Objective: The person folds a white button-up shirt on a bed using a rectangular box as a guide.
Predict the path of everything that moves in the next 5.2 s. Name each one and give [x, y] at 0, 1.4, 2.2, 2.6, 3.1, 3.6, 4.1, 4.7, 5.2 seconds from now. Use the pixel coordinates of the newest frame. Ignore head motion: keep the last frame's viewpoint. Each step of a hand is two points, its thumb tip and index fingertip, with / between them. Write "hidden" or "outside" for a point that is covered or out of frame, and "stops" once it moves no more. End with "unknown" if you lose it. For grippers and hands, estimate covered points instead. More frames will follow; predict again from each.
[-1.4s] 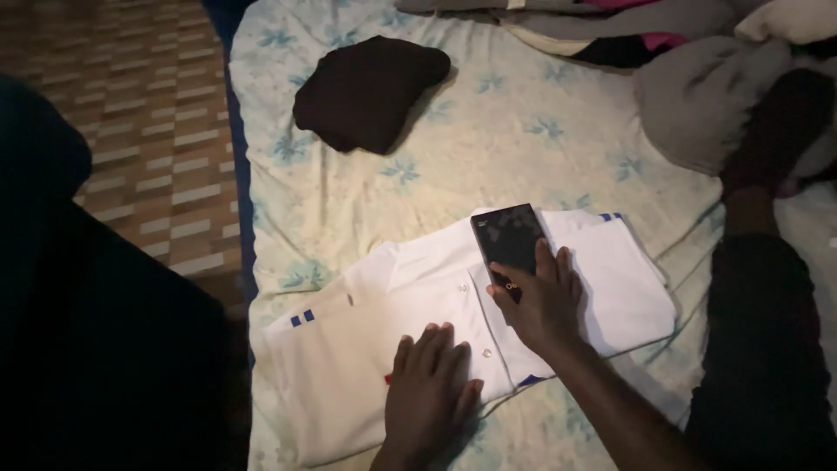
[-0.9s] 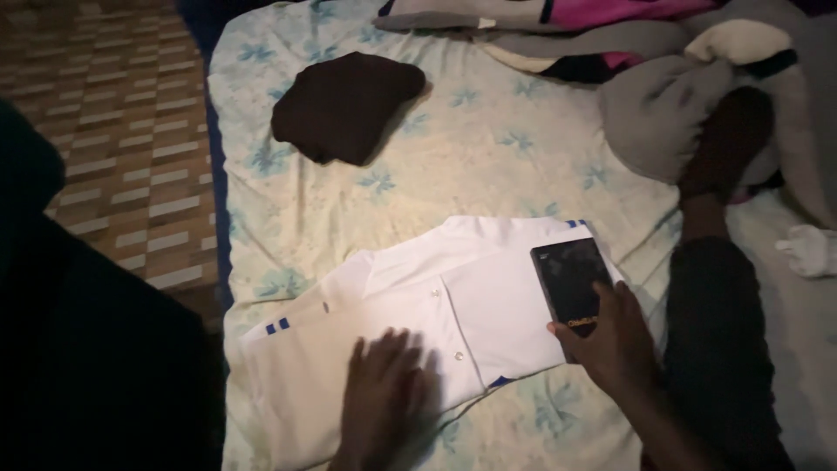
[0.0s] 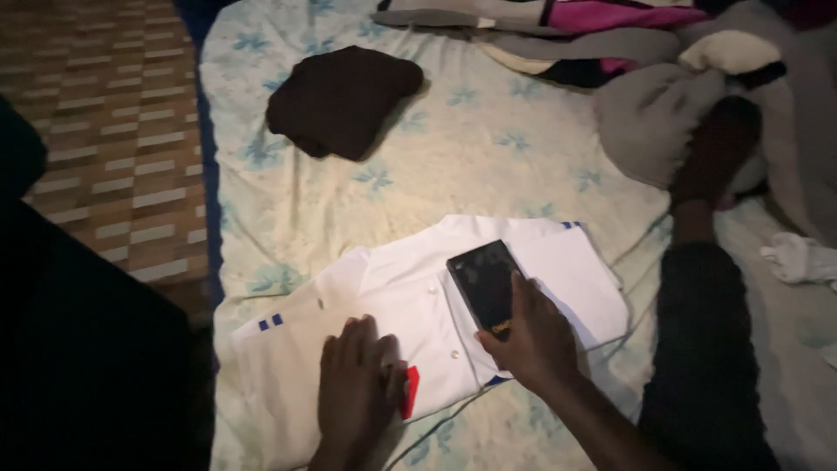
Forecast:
black rectangular box: [492, 294] [463, 270] [477, 303] [481, 314] [503, 316] [475, 273] [493, 318] [494, 333] [467, 281]
left hand: [404, 368]/[393, 336] [368, 361]/[357, 328] [454, 407]/[453, 371] [457, 411]/[455, 374] [441, 396]/[451, 362] [462, 415]/[461, 380] [464, 419]/[465, 383] stops
right hand: [480, 338]/[519, 269] [439, 299]/[482, 249] [462, 346]/[502, 292] [468, 362]/[506, 303] [487, 364]/[538, 311] [456, 314]/[498, 254] [477, 364]/[519, 309] [483, 389]/[523, 330] [451, 321]/[495, 271]

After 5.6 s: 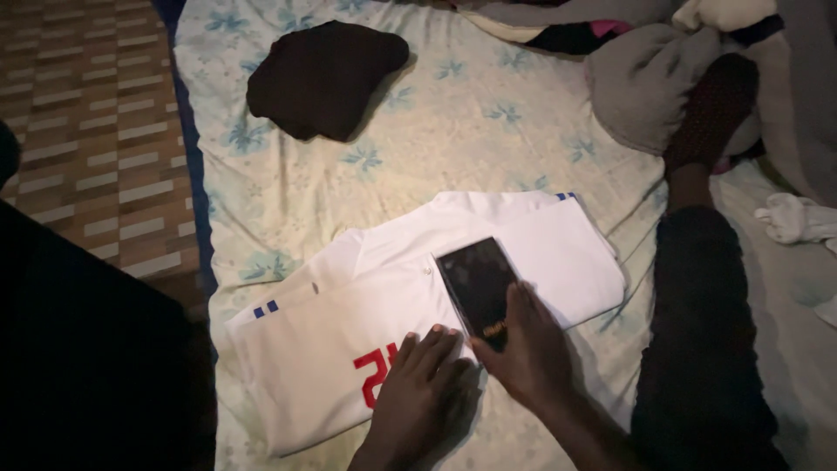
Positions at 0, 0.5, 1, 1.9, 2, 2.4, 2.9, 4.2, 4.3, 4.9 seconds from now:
black rectangular box: [484, 293] [576, 261] [483, 290] [571, 243] [563, 245] [476, 255] [545, 241] [389, 372] [396, 352] [376, 375]
left hand: [467, 395]/[466, 364] [462, 395]/[461, 370] [465, 397]/[465, 369] [460, 394]/[461, 367] [462, 394]/[461, 368] [463, 392]/[462, 368] [453, 380]/[451, 355] [287, 324]/[278, 310] stops
right hand: [474, 344]/[516, 283] [549, 296]/[589, 258] [475, 338]/[500, 288] [548, 276]/[582, 239] [542, 279]/[575, 241] [470, 301]/[487, 253] [531, 276]/[556, 240] [366, 462]/[380, 380] [362, 439]/[383, 356] [348, 452]/[367, 376]

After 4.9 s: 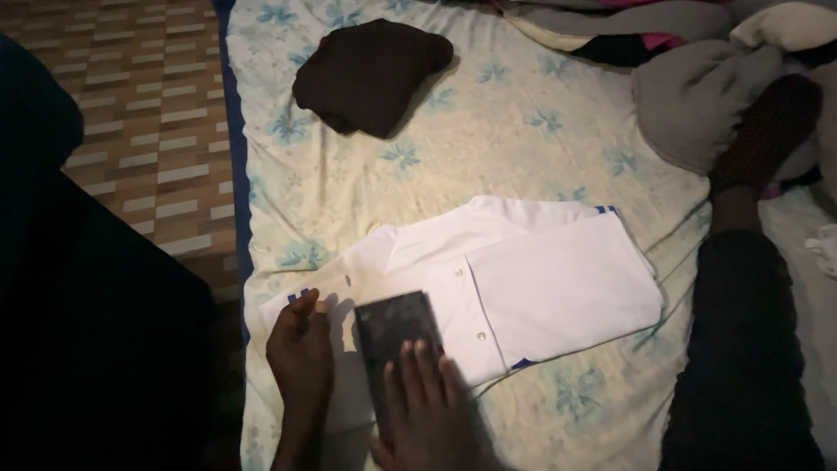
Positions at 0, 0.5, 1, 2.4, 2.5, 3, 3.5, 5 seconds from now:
black rectangular box: [403, 365] [390, 337] [332, 368] [418, 353] [420, 343] [400, 266] [376, 358] [499, 265]
left hand: [320, 307]/[318, 295] [234, 315]/[237, 306] [239, 314]/[241, 305] [306, 308]/[308, 302] [296, 308]/[301, 304] [298, 308]/[302, 306] [285, 310]/[290, 304] [382, 331]/[374, 310]
right hand: [372, 437]/[395, 365] [350, 413]/[378, 339] [316, 454]/[323, 376] [383, 433]/[408, 357] [386, 422]/[411, 346] [367, 316]/[390, 261] [361, 440]/[369, 365] [471, 304]/[493, 258]

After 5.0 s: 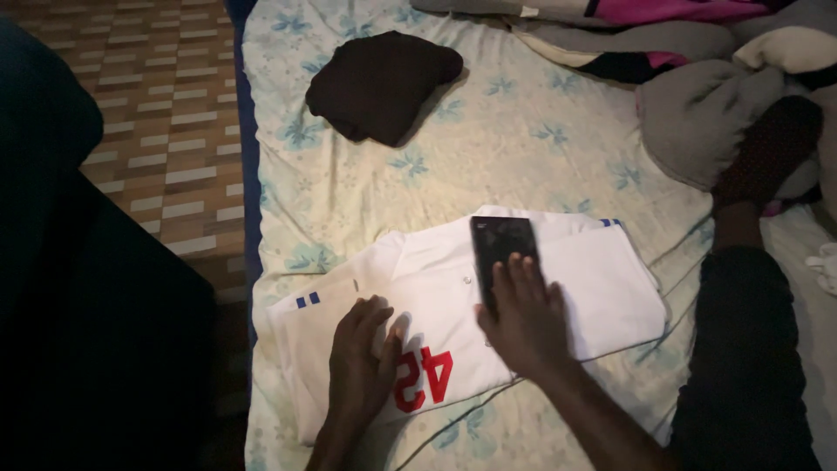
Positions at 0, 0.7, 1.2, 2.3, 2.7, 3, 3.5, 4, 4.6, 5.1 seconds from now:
black rectangular box: [509, 271] [573, 288] [539, 286] [520, 291] [536, 316] [623, 274] [556, 274] [581, 251] [539, 251] [570, 320]
left hand: [392, 332]/[384, 311] [467, 355]/[462, 325] [467, 354]/[463, 322] [465, 351]/[461, 323] [462, 352]/[459, 325] [461, 347]/[455, 321] [462, 346]/[458, 321] [459, 347]/[456, 321] [461, 348]/[457, 319] [457, 363]/[458, 340]
right hand: [480, 309]/[503, 264] [549, 341]/[562, 287] [518, 346]/[533, 295] [508, 344]/[517, 299] [526, 374]/[532, 322] [597, 320]/[609, 275] [554, 324]/[555, 284] [557, 282]/[576, 250] [529, 288]/[534, 254] [559, 363]/[574, 320]

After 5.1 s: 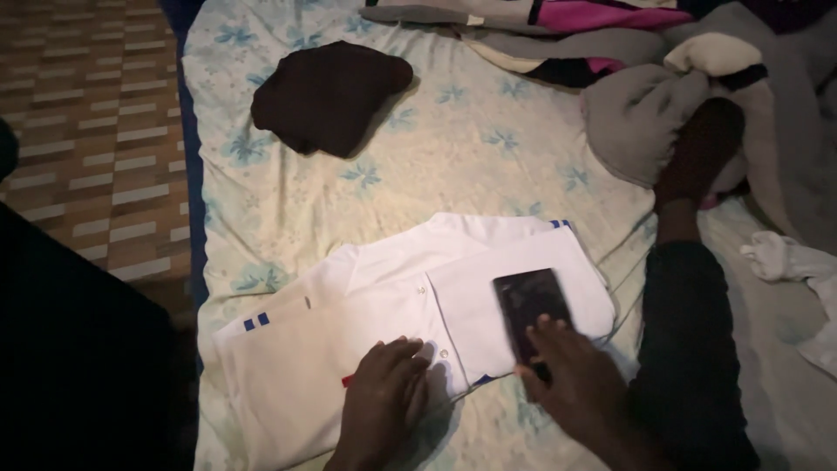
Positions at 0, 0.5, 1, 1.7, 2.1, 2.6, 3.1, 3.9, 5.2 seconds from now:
black rectangular box: [536, 327] [475, 296] [556, 272] [490, 326] [492, 282] [503, 299] [481, 286] [536, 295] [536, 293]
left hand: [423, 379]/[423, 356] [380, 360]/[378, 345] [372, 357]/[368, 338] [369, 350]/[370, 338] [369, 350]/[368, 338] [373, 352]/[370, 340] [357, 337]/[362, 330] [350, 340]/[356, 334] [363, 344]/[363, 338]
right hand: [527, 371]/[540, 326] [467, 341]/[466, 307] [535, 305]/[543, 275] [478, 379]/[476, 335] [478, 329]/[479, 291] [489, 341]/[491, 308] [467, 336]/[474, 301] [521, 370]/[531, 312] [528, 355]/[545, 301]

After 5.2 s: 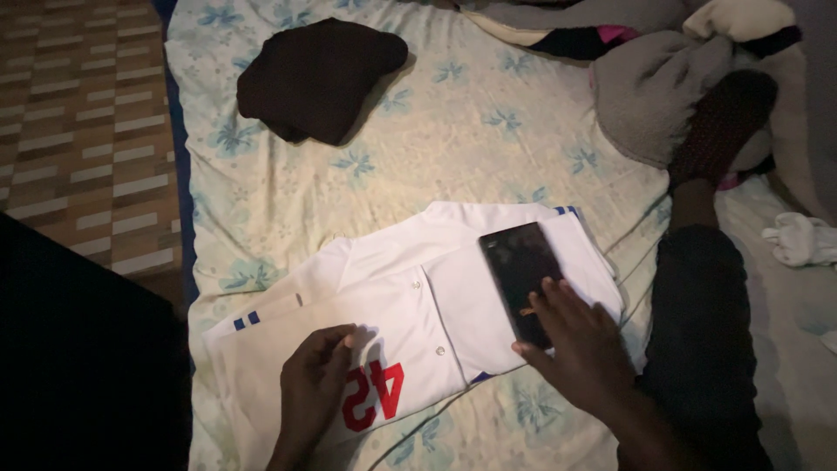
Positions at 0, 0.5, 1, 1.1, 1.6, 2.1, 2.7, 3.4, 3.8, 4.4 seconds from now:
black rectangular box: [528, 284] [530, 288] [551, 274] [562, 272] [529, 281] [491, 286] [483, 289] [492, 286] [468, 300] [499, 300]
right hand: [520, 349]/[538, 293] [538, 332]/[547, 301] [541, 331]/[564, 288] [542, 332]/[570, 288] [530, 350]/[549, 292] [497, 362]/[508, 309] [490, 362]/[504, 304] [498, 357]/[513, 298] [480, 378]/[483, 327] [499, 366]/[506, 308]

